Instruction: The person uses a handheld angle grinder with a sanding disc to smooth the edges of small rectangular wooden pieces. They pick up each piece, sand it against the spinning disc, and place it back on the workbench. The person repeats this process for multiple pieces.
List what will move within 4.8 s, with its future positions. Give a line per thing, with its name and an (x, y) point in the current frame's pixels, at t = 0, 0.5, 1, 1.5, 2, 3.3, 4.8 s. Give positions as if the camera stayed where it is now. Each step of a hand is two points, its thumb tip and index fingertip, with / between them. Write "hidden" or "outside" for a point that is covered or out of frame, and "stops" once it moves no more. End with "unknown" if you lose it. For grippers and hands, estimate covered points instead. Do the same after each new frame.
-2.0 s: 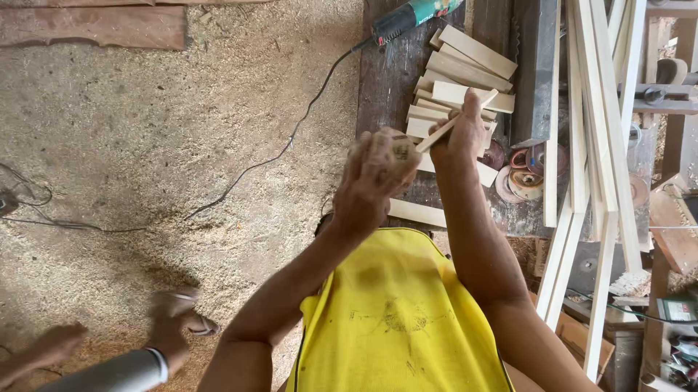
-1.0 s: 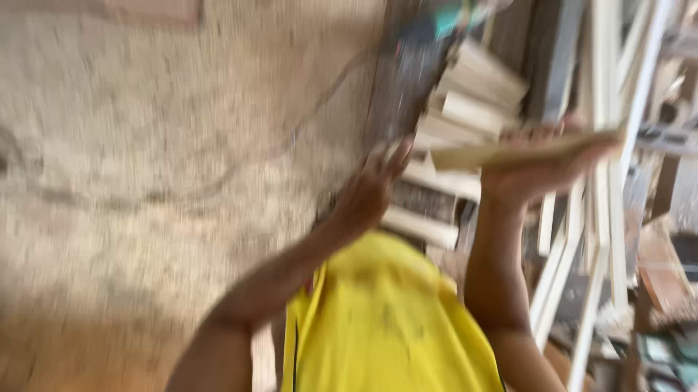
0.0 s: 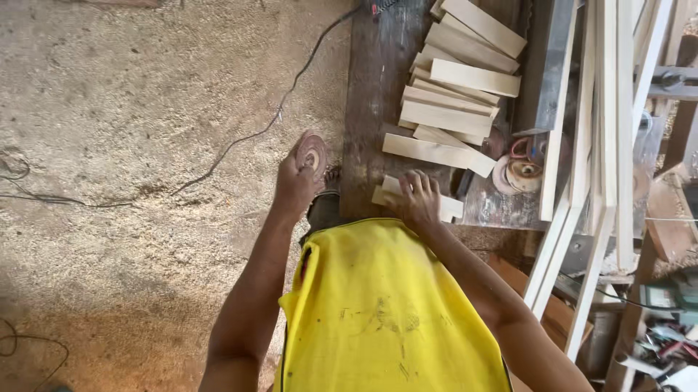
round sanding disc: (312, 156) (306, 159) (386, 166) (424, 188) (306, 160) (329, 178) (353, 170)
small rectangular wooden piece: (422, 198) (402, 200) stops
small rectangular wooden piece: (426, 150) (401, 122) (537, 219) (565, 220) (417, 172) stops
small rectangular wooden piece: (458, 150) (458, 150) (458, 150) (458, 150) (458, 150) (421, 194) (451, 212)
left hand: (308, 160)/(308, 121) (306, 170)/(304, 132) (386, 191)/(411, 148) (386, 185)/(409, 151) (306, 175)/(310, 140) (328, 179)/(346, 147) (358, 161)/(354, 122)
right hand: (387, 185)/(403, 161) (414, 131)/(417, 112) (592, 215)/(519, 177) (581, 225)/(525, 186) (410, 165)/(427, 148) (407, 188)/(400, 169) (443, 141)/(456, 161)

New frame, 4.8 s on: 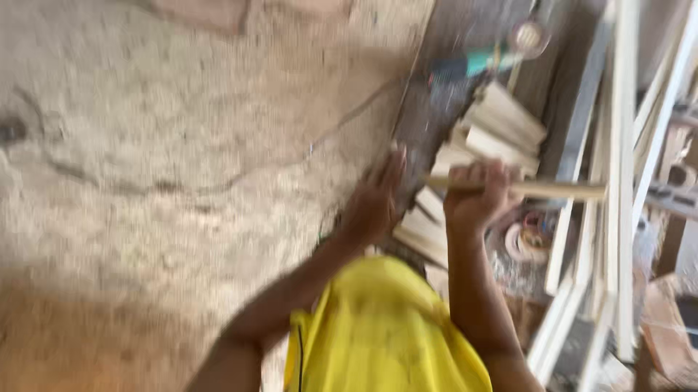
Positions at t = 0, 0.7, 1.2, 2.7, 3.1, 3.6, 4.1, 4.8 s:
round sanding disc: (393, 166) (319, 161) (326, 152) (336, 161) (361, 146) (380, 168) (363, 137) (412, 161)
small rectangular wooden piece: (513, 188) (445, 203) (446, 176) (425, 200) stops
small rectangular wooden piece: (512, 134) (512, 134) (512, 134) (450, 149) (430, 202) (423, 204) (435, 163) (512, 155)
left hand: (399, 159)/(407, 123) (319, 176)/(324, 142) (325, 170)/(331, 140) (329, 173)/(331, 154) (378, 169)/(385, 136) (384, 169)/(387, 137) (359, 164)/(374, 138) (405, 171)/(433, 153)
right hand: (491, 150)/(497, 170) (413, 212)/(433, 185) (433, 189)/(447, 172) (437, 170)/(453, 149) (420, 203)/(413, 190) (413, 208)/(419, 182) (416, 190)/(428, 171) (495, 141)/(485, 144)

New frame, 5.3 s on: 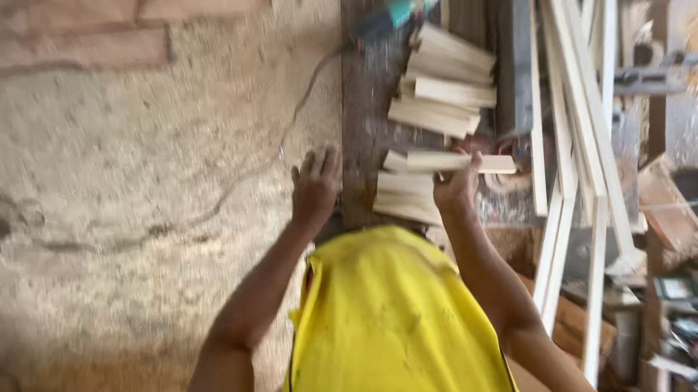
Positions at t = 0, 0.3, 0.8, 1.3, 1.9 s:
round sanding disc: (324, 163) (309, 174) (292, 175) (336, 157) (303, 134)
small rectangular wooden piece: (460, 163) (431, 196) (408, 217) stops
small rectangular wooden piece: (429, 118) (429, 118) (427, 138) (346, 195) (375, 175)
left hand: (337, 174)/(335, 145) (307, 191)/(313, 159) (292, 192)/(293, 158) (336, 167)/(343, 137) (309, 157)/(318, 119)
right hand: (477, 159)/(455, 154) (442, 193)/(417, 203) (432, 141)/(435, 125) (382, 189)/(383, 168) (412, 152)/(399, 156)

